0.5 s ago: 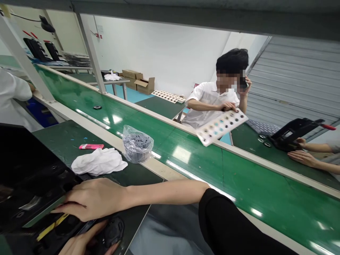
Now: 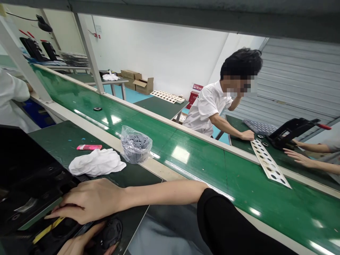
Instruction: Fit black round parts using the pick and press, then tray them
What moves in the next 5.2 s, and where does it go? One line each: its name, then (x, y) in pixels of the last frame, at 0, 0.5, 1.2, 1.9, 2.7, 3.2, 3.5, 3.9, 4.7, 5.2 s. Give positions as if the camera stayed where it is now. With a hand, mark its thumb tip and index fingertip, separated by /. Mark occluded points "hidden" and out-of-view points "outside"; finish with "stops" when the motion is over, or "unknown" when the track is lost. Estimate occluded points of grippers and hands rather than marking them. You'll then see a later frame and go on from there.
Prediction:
black round plastic part: hidden (100, 243) (105, 252) (101, 247) outside outside (106, 254) (108, 252) (107, 251) (104, 254)
small thin pick: hidden hidden hidden hidden hidden (81, 216) (105, 229) (104, 232) (103, 236) (103, 237)
right hand: (44, 227)/(56, 218) (49, 223)/(49, 223) (55, 221)/(52, 233) (54, 219)/(54, 225) (56, 228)/(63, 227) (76, 215)/(95, 211) (99, 229)/(119, 221) (54, 226)/(77, 220) (102, 233)/(118, 231) (106, 234)/(120, 233)

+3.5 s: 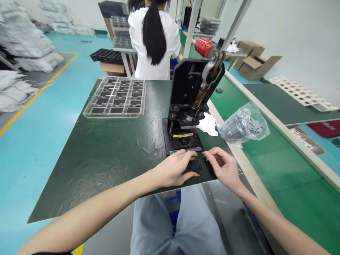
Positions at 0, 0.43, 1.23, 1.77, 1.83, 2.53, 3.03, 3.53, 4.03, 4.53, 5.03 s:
small thin pick: (204, 155) (201, 156) (197, 157) (197, 157) (196, 157) (205, 150) (192, 134) (180, 133) (197, 153) (196, 158) (204, 151)
left hand: (198, 176)/(197, 158) (198, 176)/(196, 161) (197, 174)/(196, 159) (197, 174)/(198, 158) (197, 174)/(197, 158) (196, 172)/(196, 155) (197, 177)/(193, 164) (197, 178)/(193, 165) (197, 178)/(193, 164) (197, 176)/(193, 161) (197, 175)/(192, 160)
right hand: (206, 152)/(209, 159) (187, 131)/(189, 137) (200, 155)/(203, 162) (200, 158)/(205, 165) (200, 158)/(205, 165) (207, 149)/(209, 156) (199, 139)/(195, 136) (182, 134)/(181, 135) (198, 153)/(202, 157) (197, 158)/(200, 165) (207, 149)/(207, 156)

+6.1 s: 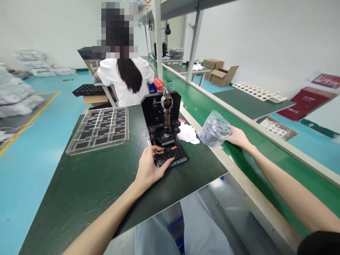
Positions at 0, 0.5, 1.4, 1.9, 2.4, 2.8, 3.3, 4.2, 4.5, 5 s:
black round plastic part: (168, 154) (170, 156) (170, 156) (170, 156) (170, 156) (170, 156) (170, 156) hidden hidden (283, 136)
black round plastic part: hidden hidden (192, 188) (191, 191) (186, 183) (189, 186) (187, 186) (182, 186) (180, 183) (180, 181)
press lever with red handle: (159, 84) (159, 84) (159, 84) (159, 84) (171, 78) (180, 130) (160, 88) (160, 85) stops
left hand: (170, 158)/(161, 151) (175, 171)/(174, 172) (188, 189)/(191, 178) (192, 201)/(202, 186) (191, 200)/(196, 186) (190, 193)/(194, 183) (191, 194)/(193, 184) (188, 185)/(187, 177) (188, 186)/(186, 177) (186, 181)/(189, 174)

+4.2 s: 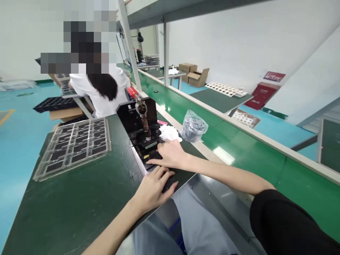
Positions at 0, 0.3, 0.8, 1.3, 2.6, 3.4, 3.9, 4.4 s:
black round plastic part: hidden hidden (246, 123) hidden (234, 132) stops
small thin pick: hidden hidden hidden hidden hidden (151, 156) (151, 156) (171, 168)
left hand: (175, 182)/(174, 175) (175, 183)/(173, 175) (173, 178)/(176, 172) (175, 182)/(175, 171) (178, 189)/(175, 178) (179, 190)/(169, 172) (179, 189)/(170, 172) (179, 189)/(167, 177)
right hand: (145, 163)/(161, 152) (152, 158)/(162, 152) (241, 123)/(247, 128) unknown

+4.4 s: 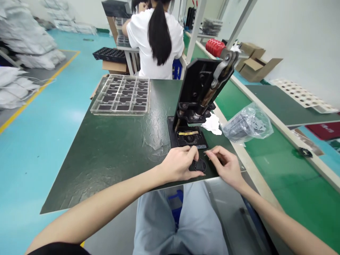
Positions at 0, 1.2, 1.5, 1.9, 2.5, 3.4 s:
black round plastic part: (198, 166) (200, 166) (200, 164) (200, 164) (200, 166) (189, 138)
small thin pick: (206, 154) (219, 146) (204, 147) (202, 155) (200, 158) (210, 146)
left hand: (204, 177)/(196, 159) (205, 176)/(192, 162) (204, 176)/(194, 162) (204, 175)/(194, 162) (203, 174)/(193, 162) (192, 142)/(183, 136)
right hand: (207, 151)/(210, 158) (217, 146)/(216, 142) (208, 153)/(204, 148) (206, 154)/(201, 156) (202, 158)/(202, 164) (217, 144)/(209, 146)

